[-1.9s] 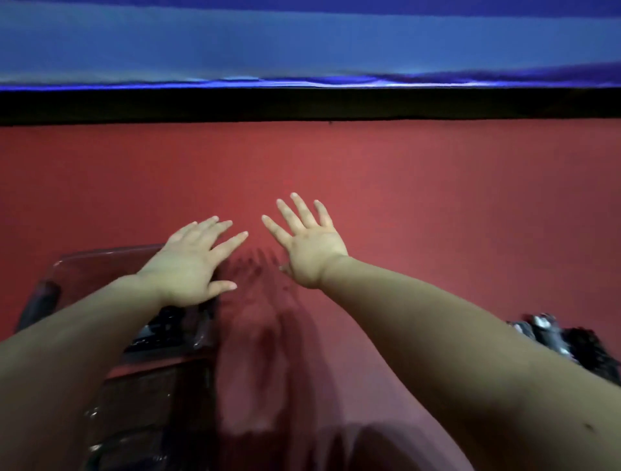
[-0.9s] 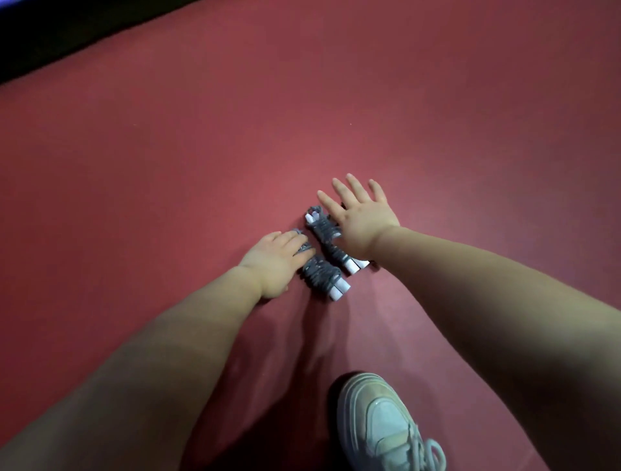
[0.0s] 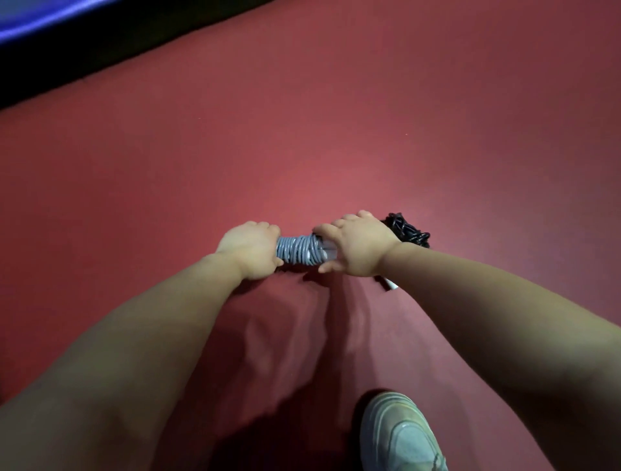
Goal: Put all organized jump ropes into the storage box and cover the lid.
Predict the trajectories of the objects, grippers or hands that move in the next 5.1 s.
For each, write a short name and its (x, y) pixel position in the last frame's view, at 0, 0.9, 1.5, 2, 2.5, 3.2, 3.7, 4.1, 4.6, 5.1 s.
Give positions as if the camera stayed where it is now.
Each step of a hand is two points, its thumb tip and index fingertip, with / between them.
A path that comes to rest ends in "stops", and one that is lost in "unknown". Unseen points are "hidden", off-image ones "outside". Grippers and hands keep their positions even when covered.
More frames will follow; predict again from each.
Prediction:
gray jump rope with white handles: (299, 251) outside outside outside outside stops
gray jump rope with white handles: (388, 282) (388, 282) (388, 282) (388, 282) (388, 282) (388, 282) (388, 282) (388, 282) (388, 254) (339, 246)
left hand: (284, 256)/(275, 234) outside outside outside outside outside (273, 259)/(273, 183) (354, 263)/(373, 218) (359, 240)/(365, 232) (320, 251)/(318, 227)
right hand: (314, 267)/(314, 226) outside outside outside outside outside (290, 208)/(290, 139) (381, 248)/(392, 193) (387, 261)/(395, 206) (353, 260)/(343, 222)

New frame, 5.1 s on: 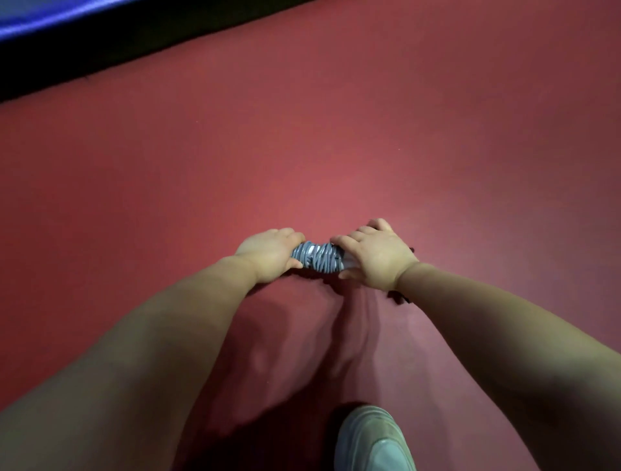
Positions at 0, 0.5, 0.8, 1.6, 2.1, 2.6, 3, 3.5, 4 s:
gray jump rope with white handles: (318, 257) (60, 258) outside outside outside stops
left hand: (304, 261)/(304, 236) (31, 283)/(45, 231) outside outside outside outside (55, 268)/(36, 192) (307, 250)/(313, 189) (378, 264)/(403, 223)
right hand: (335, 271)/(328, 233) (83, 263)/(46, 215) outside outside outside outside (85, 232)/(66, 162) (339, 213)/(360, 156) (385, 290)/(417, 247)

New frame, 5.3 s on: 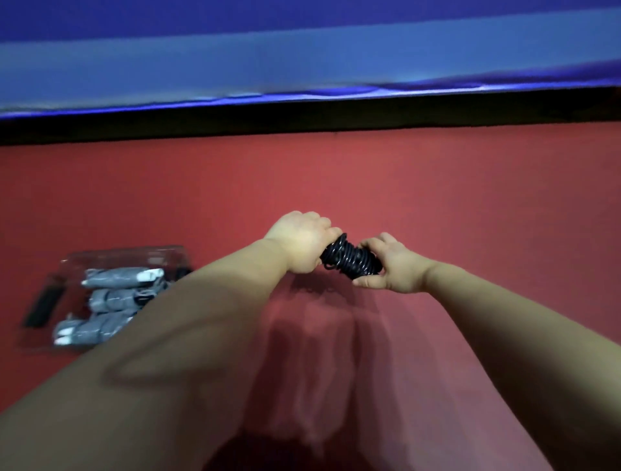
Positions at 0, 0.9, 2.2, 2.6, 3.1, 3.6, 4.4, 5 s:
black jump rope: (350, 258) (108, 299) (107, 301) (107, 301) (107, 301) (107, 301) (107, 301) hidden
dark translucent box lid: (141, 425) (141, 425) (137, 420) (157, 416) (68, 436) (20, 440) outside (110, 316)
left hand: (324, 252)/(341, 226) (89, 308)/(101, 280) (49, 397)/(6, 371) (68, 415)/(35, 398) outside outside outside outside
right hand: (352, 284)/(356, 247) (119, 313)/(121, 278) (126, 401)/(150, 370) (171, 392)/(201, 372) (86, 402)/(116, 380) (44, 411)/(99, 368) (12, 415)/(49, 369) (109, 299)/(138, 255)

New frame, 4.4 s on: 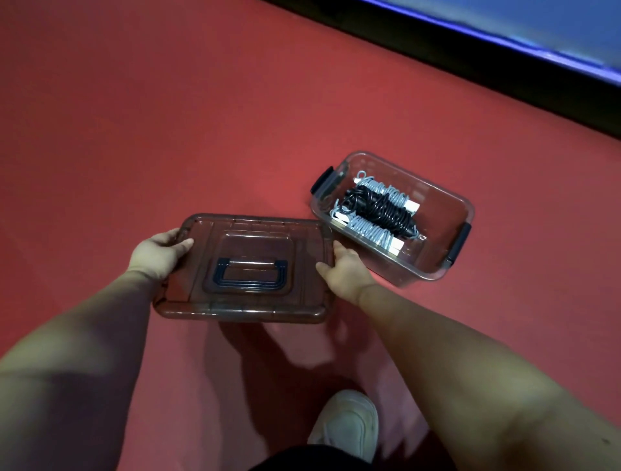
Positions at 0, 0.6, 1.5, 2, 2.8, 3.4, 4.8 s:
dark translucent box lid: (248, 268) (369, 216) (391, 211) (391, 209) (404, 206) (416, 206) (397, 208)
left hand: (192, 239)/(183, 227) (309, 207)/(293, 165) (345, 173)/(346, 151) (347, 171)/(348, 160) (429, 284)/(454, 237) (438, 274)/(451, 228) (428, 265)/(447, 218)
right hand: (317, 262)/(334, 241) (427, 222)/(459, 195) (440, 223)/(482, 221) (462, 232)/(461, 221) (453, 260)/(463, 232) (444, 242)/(460, 234) (453, 248)/(443, 242)

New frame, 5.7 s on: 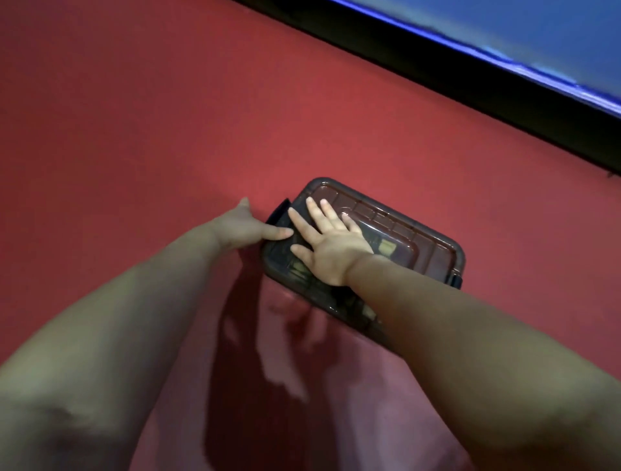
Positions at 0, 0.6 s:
left hand: (295, 231)/(250, 202) (290, 237)/(284, 227)
right hand: (294, 243)/(292, 206) (293, 248)/(311, 202)

